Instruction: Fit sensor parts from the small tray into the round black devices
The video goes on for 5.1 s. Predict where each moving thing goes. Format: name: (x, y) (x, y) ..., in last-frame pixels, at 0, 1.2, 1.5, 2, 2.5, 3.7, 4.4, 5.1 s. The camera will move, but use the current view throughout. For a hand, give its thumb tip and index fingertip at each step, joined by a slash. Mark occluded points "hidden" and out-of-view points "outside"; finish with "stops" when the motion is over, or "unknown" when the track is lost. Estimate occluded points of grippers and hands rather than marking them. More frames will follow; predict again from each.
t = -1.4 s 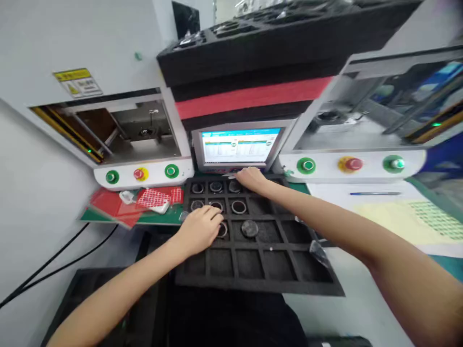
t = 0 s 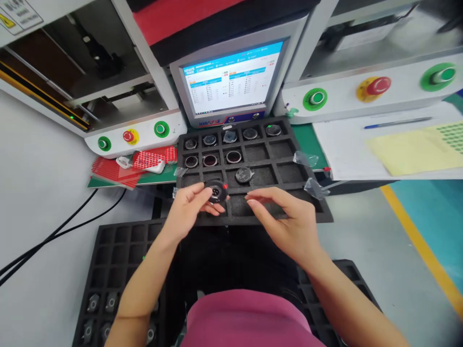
round black watch body: (216, 192) (207, 228) (194, 224) (154, 214) (155, 214) (171, 214) (196, 205) (253, 151)
clear protective film: (176, 193) (176, 193) (176, 193) (176, 193) (176, 193) (177, 218) (200, 206) hidden
left hand: (217, 184)/(220, 196) (215, 233)/(218, 226) (199, 227)/(201, 221) (155, 209)/(163, 210) (159, 210)/(162, 211) (159, 219)/(184, 204) (196, 201)/(199, 209) (249, 152)/(251, 155)
right hand: (250, 197)/(247, 199) (219, 228)/(213, 230) (205, 222)/(199, 225) (186, 201)/(193, 184) (190, 193)/(198, 176) (185, 213)/(189, 193) (223, 197)/(237, 178) (323, 203)/(348, 191)

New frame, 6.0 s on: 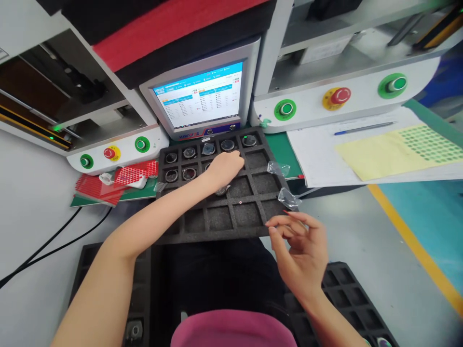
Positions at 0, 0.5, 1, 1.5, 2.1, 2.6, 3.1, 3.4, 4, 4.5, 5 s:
round black watch body: (221, 190) (221, 190) (220, 188) (210, 230) (200, 250) (198, 256) (199, 261) (201, 261) (197, 258) (159, 239) (147, 199)
left hand: (234, 165)/(237, 171) (220, 156)/(225, 158) (219, 190)/(220, 191) (214, 233)/(215, 231) (206, 259)/(206, 246) (203, 262)/(206, 248) (201, 267)/(208, 254) (200, 264)/(206, 251) (198, 262)/(200, 249) (157, 236)/(160, 229) (155, 194)/(149, 199)
right hand: (273, 227)/(287, 217) (271, 227)/(287, 217) (258, 228)/(268, 218) (224, 237)/(236, 222) (215, 255)/(225, 239) (210, 260)/(220, 253) (210, 263)/(217, 255) (217, 266)/(231, 277) (214, 261)/(219, 263) (193, 262)/(185, 282) (174, 205)/(169, 193)

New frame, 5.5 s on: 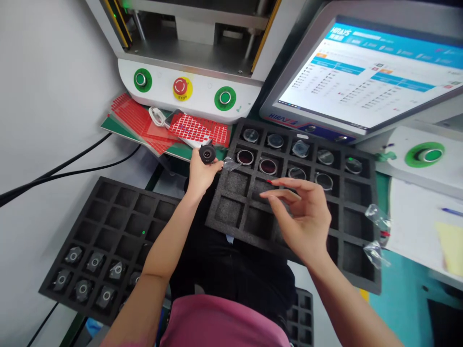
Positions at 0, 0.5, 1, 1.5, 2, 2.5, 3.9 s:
round black watch body: (208, 153) (224, 168) (240, 189) (240, 194) (254, 205) (289, 228) (291, 222)
clear protective film: (231, 164) (264, 188) (292, 225) (305, 230) (339, 231) (309, 238) (296, 218)
left hand: (222, 163)/(209, 155) (258, 185)/(230, 175) (285, 210)/(244, 195) (287, 209)/(248, 199) (265, 198)/(256, 207) (285, 209)/(295, 219) (294, 222)/(286, 219)
right hand: (269, 196)/(283, 186) (278, 205)/(290, 184) (302, 240)/(321, 203) (291, 248)/(337, 219) (349, 249)/outside (308, 252)/(358, 214) (286, 224)/(327, 185)

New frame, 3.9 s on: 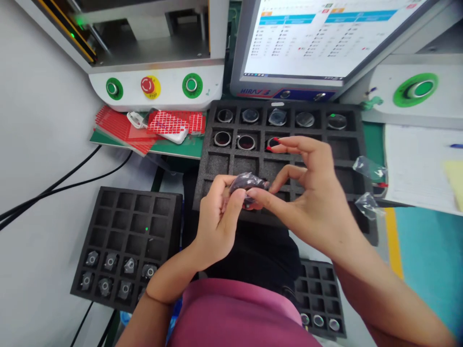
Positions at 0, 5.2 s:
round black watch body: (111, 261) (115, 272)
left hand: (246, 185)/(246, 186) (120, 265)/(116, 262)

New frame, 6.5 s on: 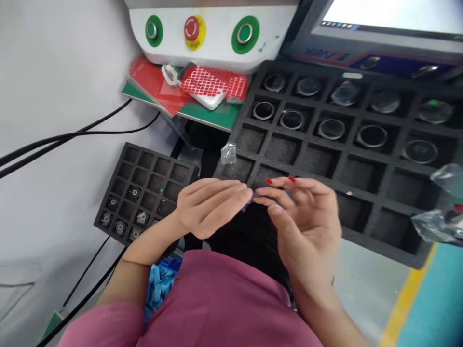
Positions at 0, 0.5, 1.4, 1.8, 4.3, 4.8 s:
round black watch body: (135, 193) (135, 193) (135, 193) (135, 193) (184, 184) (320, 203)
clear protective film: (247, 200) (264, 210) (306, 202) (305, 205) (244, 114) (244, 114)
left hand: (237, 201)/(253, 208) (276, 195)/(275, 194) (312, 212)/(301, 224) (314, 197)/(287, 211) (188, 184)/(180, 183) (308, 212)/(331, 187)
right hand: (263, 204)/(297, 185) (281, 209)/(328, 180) (306, 212)/(427, 205) (321, 205)/(425, 200) unknown

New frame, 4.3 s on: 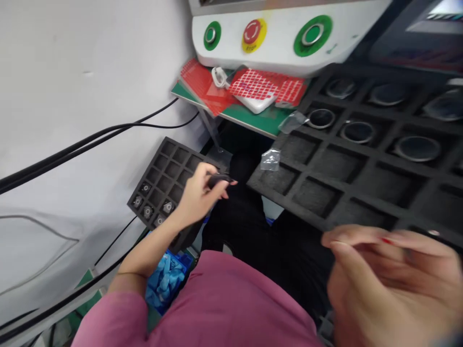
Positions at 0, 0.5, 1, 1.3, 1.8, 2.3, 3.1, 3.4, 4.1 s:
round black watch body: (219, 180) outside outside outside outside (460, 233) (432, 231) (440, 227) (434, 240)
left hand: (224, 181)/(215, 179) (388, 236)/(422, 213) (391, 256)/(452, 209) (394, 257)/(456, 208) (408, 259)/(462, 206) (400, 260)/outside (387, 263)/outside (402, 234)/outside (426, 276)/(446, 254)

